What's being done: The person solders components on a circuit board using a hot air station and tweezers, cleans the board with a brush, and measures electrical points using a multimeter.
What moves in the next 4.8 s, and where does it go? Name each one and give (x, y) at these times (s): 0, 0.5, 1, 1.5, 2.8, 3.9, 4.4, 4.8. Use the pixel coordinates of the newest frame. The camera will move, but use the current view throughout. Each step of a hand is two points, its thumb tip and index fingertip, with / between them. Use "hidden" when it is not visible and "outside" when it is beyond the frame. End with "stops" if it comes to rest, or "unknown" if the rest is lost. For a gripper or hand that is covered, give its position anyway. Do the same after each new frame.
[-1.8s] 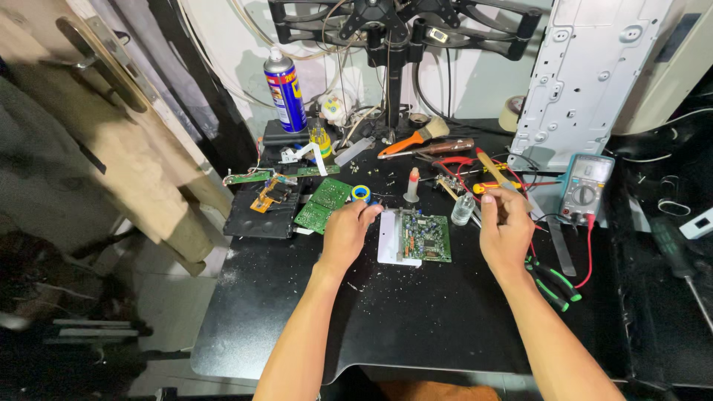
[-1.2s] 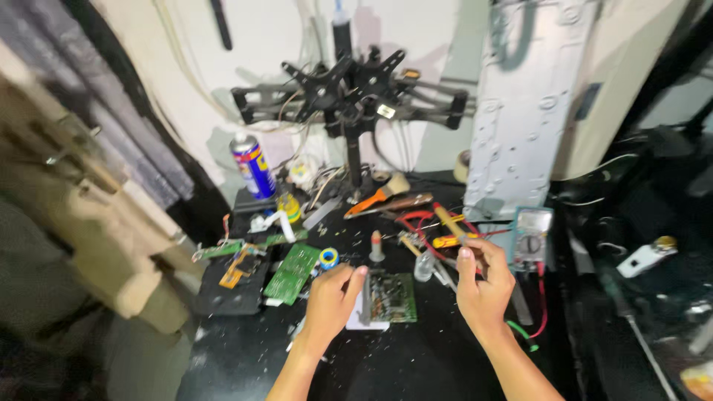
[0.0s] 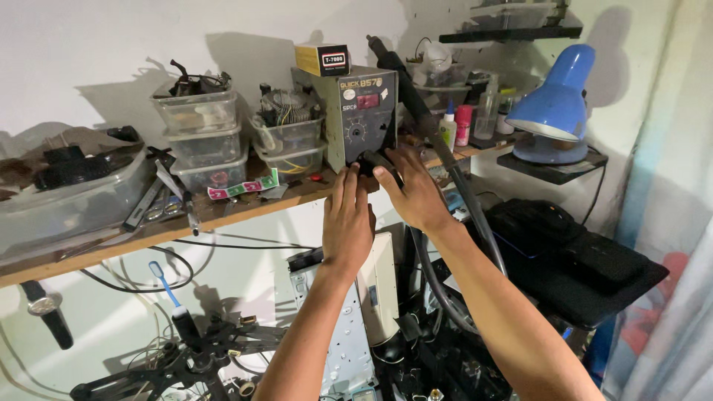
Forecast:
black hot air gun with hose: (408, 91) (408, 91) (408, 91) (408, 91) outside (310, 96) (335, 181) (367, 222)
left hand: (367, 208)/(360, 181) (368, 187)/(368, 158) (381, 165)/(386, 128) (402, 133)/(408, 95) (438, 62)/(449, 27) (332, 121)/(337, 112) (348, 196)/(355, 198) (345, 272)/(357, 262)
right hand: (380, 171)/(392, 152) (410, 114)/(417, 100) (424, 83)/(428, 78) (455, 47)/(459, 42) outside (347, 170)/(351, 153) (369, 211)/(377, 191) (403, 240)/(413, 223)

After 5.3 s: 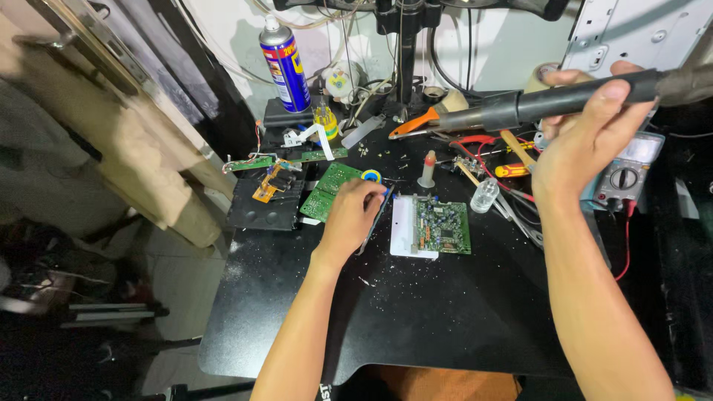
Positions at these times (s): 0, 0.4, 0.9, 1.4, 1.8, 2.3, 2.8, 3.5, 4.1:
black hot air gun with hose: (533, 106) (482, 163) (433, 193) (416, 209) (409, 218) (395, 232) (384, 240) (377, 241) (375, 242)
metal tweezers: (377, 217) (364, 206) (364, 206) (339, 254) (331, 255) (299, 279) (312, 291) stops
left hand: (381, 195)/(382, 186) (369, 232)/(363, 225) (345, 251)/(338, 247) (334, 268)/(327, 266) (327, 267)/(320, 264) (307, 284)/(309, 275) (312, 287)/(306, 281) (312, 292)/(307, 287) (313, 293)/(308, 288)
right hand: (619, 97)/(616, 72) (520, 151)/(545, 112) (438, 187)/(487, 155) (419, 198)/(462, 167) (419, 204)/(451, 179) (401, 214)/(430, 188) (392, 213)/(411, 191) (383, 217)/(405, 193) (380, 220)/(401, 195)

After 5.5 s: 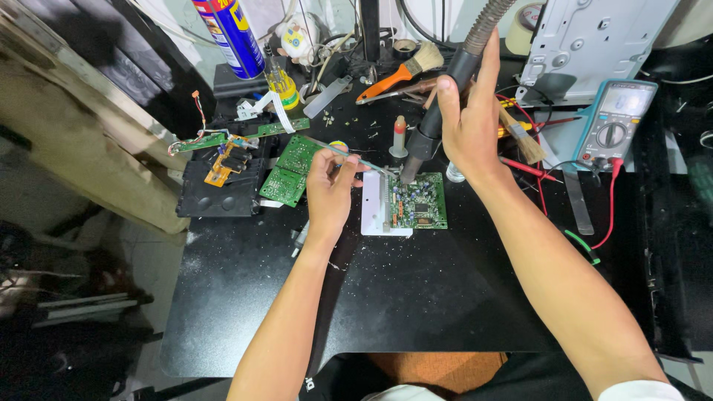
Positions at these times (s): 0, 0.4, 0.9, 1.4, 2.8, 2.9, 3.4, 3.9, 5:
black hot air gun with hose: (439, 114) (443, 115) (447, 113) (440, 117) (455, 116) stops
right hand: (445, 80)/(494, 36) (451, 82)/(499, 38) (463, 78)/(513, 38) (455, 86)/(502, 42) (472, 79)/(526, 46) (473, 79)/(525, 46) (471, 82)/(525, 48) (464, 84)/(516, 50) (473, 82)/(521, 50)

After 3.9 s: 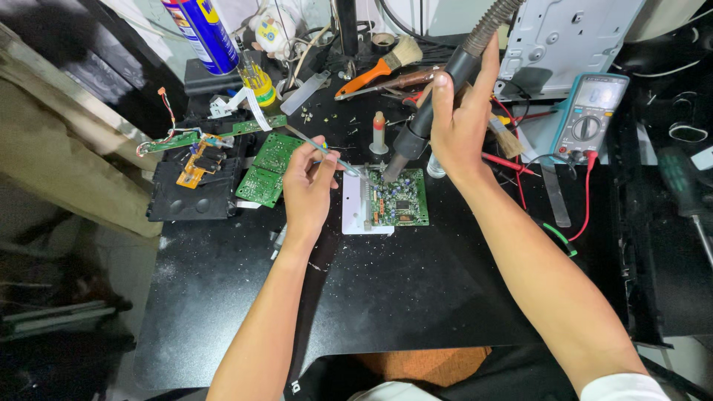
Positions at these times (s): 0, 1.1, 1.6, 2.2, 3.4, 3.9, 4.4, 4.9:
left hand: (333, 156)/(327, 140) (337, 155)/(324, 154) (340, 157)/(325, 155) (341, 159)/(325, 158) (341, 159)/(325, 155) stops

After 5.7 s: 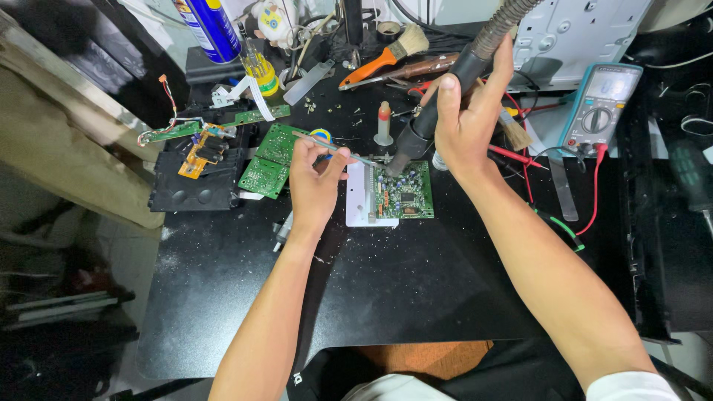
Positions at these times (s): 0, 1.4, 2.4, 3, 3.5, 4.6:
right hand: (448, 79)/(503, 41) (465, 69)/(514, 37) (457, 75)/(507, 39) (466, 72)/(515, 35) (455, 77)/(506, 41) (461, 75)/(512, 39)

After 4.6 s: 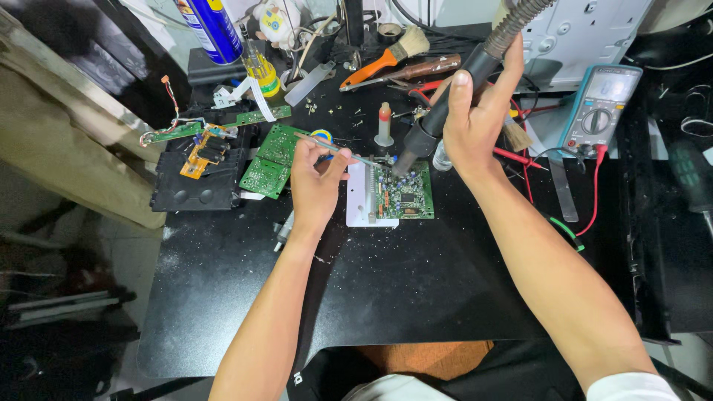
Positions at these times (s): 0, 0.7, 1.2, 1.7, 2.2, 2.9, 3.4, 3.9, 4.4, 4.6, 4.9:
right hand: (462, 74)/(513, 38) (458, 77)/(508, 40) (453, 81)/(504, 42) (458, 79)/(507, 40) (462, 76)/(511, 40) (456, 81)/(508, 42) (454, 81)/(504, 41) (462, 77)/(511, 42) (458, 78)/(508, 40) (454, 79)/(507, 42) (448, 81)/(500, 45)

